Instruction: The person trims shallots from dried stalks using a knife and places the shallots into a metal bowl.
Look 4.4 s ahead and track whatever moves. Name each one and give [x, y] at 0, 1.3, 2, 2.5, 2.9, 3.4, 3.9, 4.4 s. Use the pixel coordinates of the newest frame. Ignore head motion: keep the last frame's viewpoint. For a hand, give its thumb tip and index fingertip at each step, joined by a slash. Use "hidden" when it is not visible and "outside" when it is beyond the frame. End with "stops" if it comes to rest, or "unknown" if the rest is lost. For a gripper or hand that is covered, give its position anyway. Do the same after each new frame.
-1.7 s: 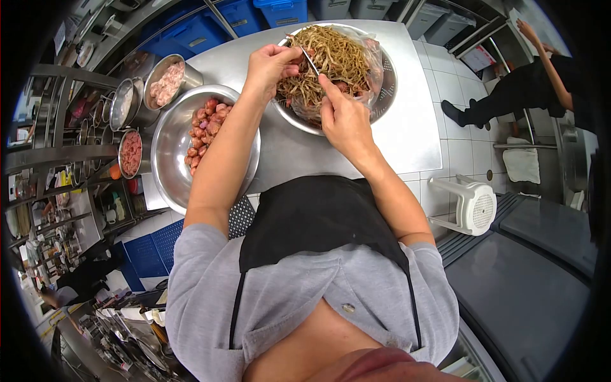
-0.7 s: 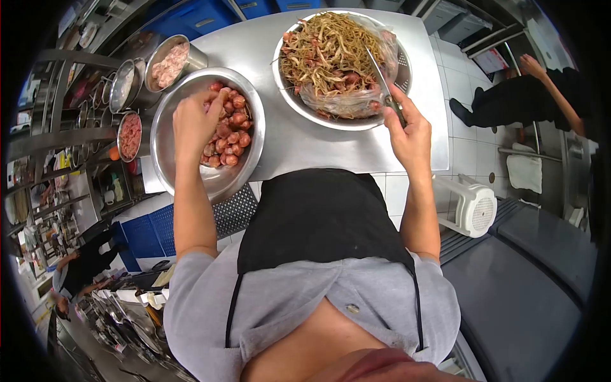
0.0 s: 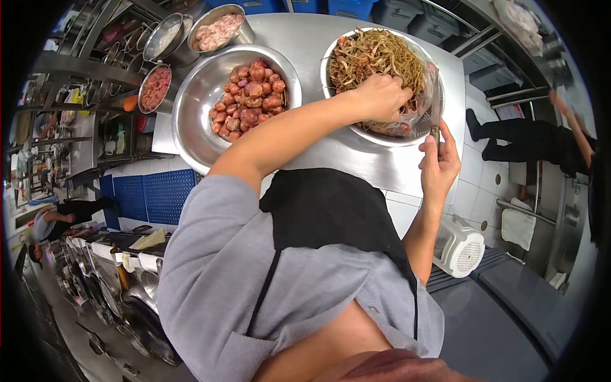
green-handled knife: [435, 118] [388, 78] [408, 97] [424, 115] [424, 118] [420, 119] [421, 127] [424, 130]
bunch of dried shallot stalks: [376, 67] [391, 70] [383, 70] [383, 70] [390, 75] [372, 79] [387, 82] [391, 74]
red shallot: hidden [370, 57] [262, 80] hidden hidden hidden hidden hidden
left hand: [395, 107]/[401, 93] [374, 59]/[374, 48] [266, 85]/[265, 75] [279, 92]/[280, 81] [379, 82]/[398, 59] [365, 70]/[368, 53] [373, 83]/[369, 52] [385, 72]/[389, 47]
right hand: [428, 136]/[438, 120] [388, 111]/[392, 86] [409, 126]/[412, 104] [418, 135]/[422, 135] [415, 128]/[418, 131] [418, 140]/[422, 134] [420, 143]/[423, 136] [421, 146]/[422, 136]

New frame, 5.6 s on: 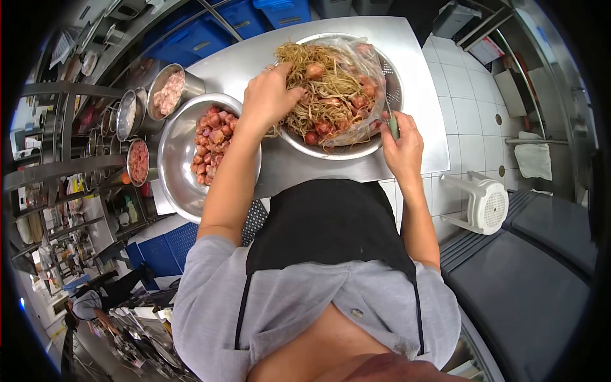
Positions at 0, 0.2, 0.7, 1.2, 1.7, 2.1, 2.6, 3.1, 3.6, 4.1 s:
green-handled knife: [390, 112] [399, 114] [384, 95] [354, 82] [313, 107] [289, 119] [292, 107] [297, 115] [350, 104] [372, 104]
bunch of dried shallot stalks: [321, 90] [325, 89] [303, 86] [319, 90] [317, 86] [312, 86] [316, 85] [310, 88] [304, 92] [310, 81]
red shallot: hidden hidden hidden [298, 78] [271, 110] [265, 119] [281, 110] [257, 116] hidden hidden
left hand: [298, 86]/[288, 66] [303, 73]/[297, 55] [329, 95]/[328, 72] [299, 77]/[304, 60] [278, 113]/[272, 100] [271, 121]/[264, 111] [286, 111]/[282, 100] [275, 111]/[266, 100] [264, 121]/[261, 107] [325, 108]/[333, 96]
right hand: [386, 124]/[390, 112] [393, 124]/[401, 111] [379, 119]/[385, 104] [360, 104]/[357, 79] [331, 137]/[320, 108] [309, 142]/[297, 118] [311, 134]/[300, 108] [320, 140]/[307, 116] [359, 129]/[356, 103] [377, 134]/[378, 109]

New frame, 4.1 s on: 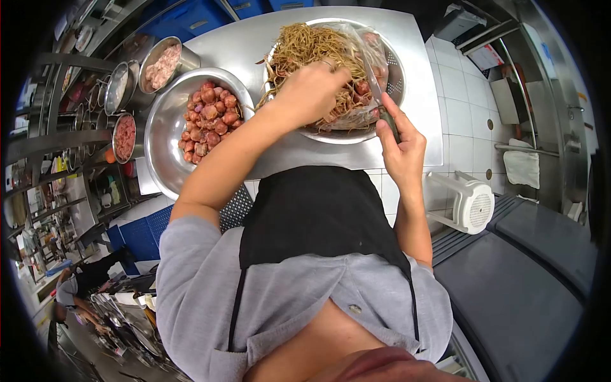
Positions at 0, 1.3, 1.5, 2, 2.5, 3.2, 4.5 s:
green-handled knife: [377, 91] [325, 83] [315, 71] [355, 89] [380, 92] [368, 90] [331, 85]
red shallot: hidden [297, 67] [299, 71] [209, 107] hidden hidden hidden
left hand: [328, 90]/[338, 79] [302, 69]/[302, 60] [305, 75]/[305, 65] [212, 107]/[209, 94] [320, 78]/[328, 69] [314, 80]/[319, 72] [295, 79]/[292, 64]
right hand: [380, 121]/[383, 96] [340, 118]/[334, 89] [330, 104]/[323, 76] [364, 117]/[362, 88] [382, 119]/[385, 92] [373, 119]/[375, 92] [342, 114]/[338, 86]

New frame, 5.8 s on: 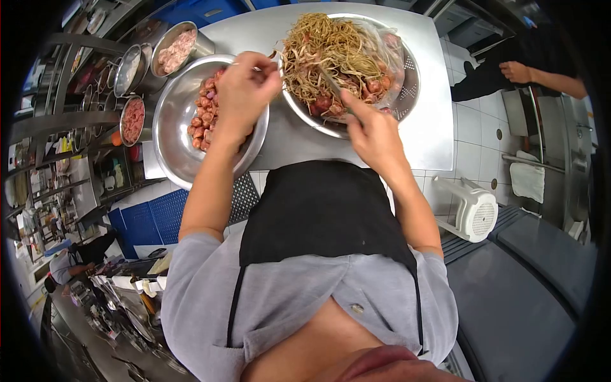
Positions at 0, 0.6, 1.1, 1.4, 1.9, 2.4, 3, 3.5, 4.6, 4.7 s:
green-handled knife: [335, 89] [365, 92] [363, 86] [338, 78] [311, 84] [316, 89] [322, 97] [358, 47] [380, 91] [390, 102]
bunch of dried shallot stalks: [329, 61] [327, 63] [334, 63] [334, 60] [333, 59] [334, 58] [333, 59] [324, 62] [351, 55] [354, 55]
red shallot: hidden hidden [296, 45] [296, 63] [286, 72] [291, 62] [285, 47] [277, 66] hidden hidden
left hand: [275, 74]/[271, 65] [322, 102]/[331, 90] [301, 48]/[300, 33] [301, 68]/[296, 54] [291, 76]/[289, 65] [291, 64]/[293, 52] [293, 48]/[289, 41] [283, 71]/[279, 60] [316, 76]/[322, 64] [317, 75]/[321, 62]
right hand: [354, 117]/[346, 91] [373, 120]/[370, 91] [371, 114]/[369, 87] [347, 106]/[344, 77] [330, 115]/[320, 86] [330, 106]/[321, 84] [343, 125]/[330, 99] [372, 84]/[361, 60] [378, 113]/[386, 115] [382, 114]/[386, 114]

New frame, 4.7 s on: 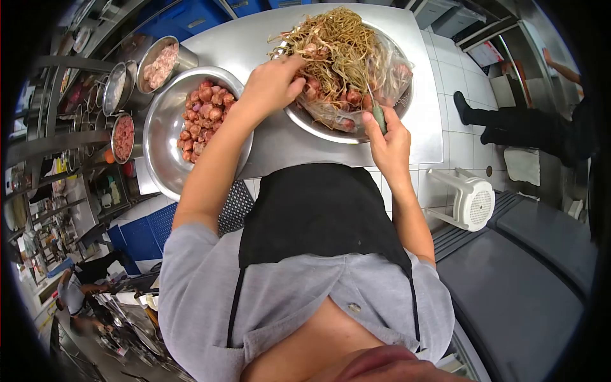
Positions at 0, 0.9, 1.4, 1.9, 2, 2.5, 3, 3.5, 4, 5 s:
green-handled knife: [372, 99] [384, 73] [383, 80] [338, 57] [333, 63] [325, 63] [332, 85] [343, 88] [347, 87] [372, 89]
red shallot: hidden [328, 30] [324, 47] [310, 55] [309, 55] [310, 62] [307, 63] [247, 70] hidden hidden
left hand: [298, 79]/[300, 66] [333, 39]/[338, 24] [325, 51]/[328, 41] [316, 60]/[313, 46] [315, 60]/[311, 46] [313, 63]/[313, 53] [310, 67]/[310, 58] [250, 80]/[253, 59] [297, 98]/[297, 85] [328, 58]/[327, 49]
right hand: [365, 112]/[370, 111] [386, 98]/[391, 85] [385, 112]/[391, 86] [348, 90]/[345, 63] [345, 94]/[340, 69] [336, 85]/[330, 69] [345, 106]/[337, 89] [357, 110]/[350, 90] [360, 110]/[353, 87] [377, 115]/[378, 90]

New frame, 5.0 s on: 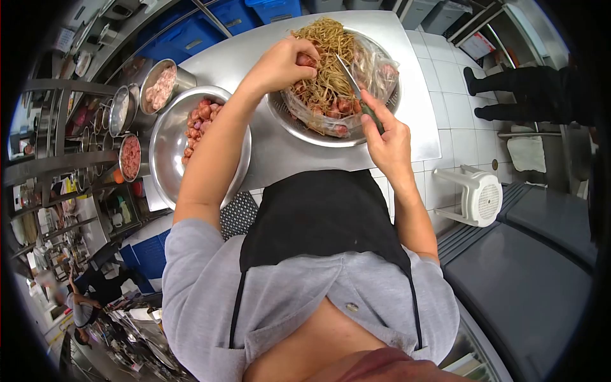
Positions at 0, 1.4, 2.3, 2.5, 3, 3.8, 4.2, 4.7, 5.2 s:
green-handled knife: [357, 92] [354, 84] [333, 78] [334, 81] [337, 83] [359, 89] [352, 83] [359, 79] [362, 94]
bunch of dried shallot stalks: [327, 66] [325, 62] [322, 60] [321, 60] [312, 64] [312, 64] [312, 64] [312, 64] [319, 62]
red shallot: [305, 60] [317, 63] [312, 68] [311, 69] [299, 63] [198, 114] hidden hidden hidden
left hand: [314, 68]/[313, 58] [325, 69]/[328, 60] [318, 71]/[313, 62] [316, 71]/[312, 63] [293, 65]/[295, 53] [197, 114]/[197, 109] [197, 117]/[198, 109] [270, 89]/[271, 89] [304, 85]/[299, 72]
right hand: [365, 116]/[364, 92] [361, 99]/[358, 81] [349, 110]/[343, 85] [349, 112]/[343, 88] [354, 110]/[346, 89] [371, 114]/[367, 92] [365, 107]/[360, 83] [370, 105]/[367, 84] [371, 118]/[368, 97]

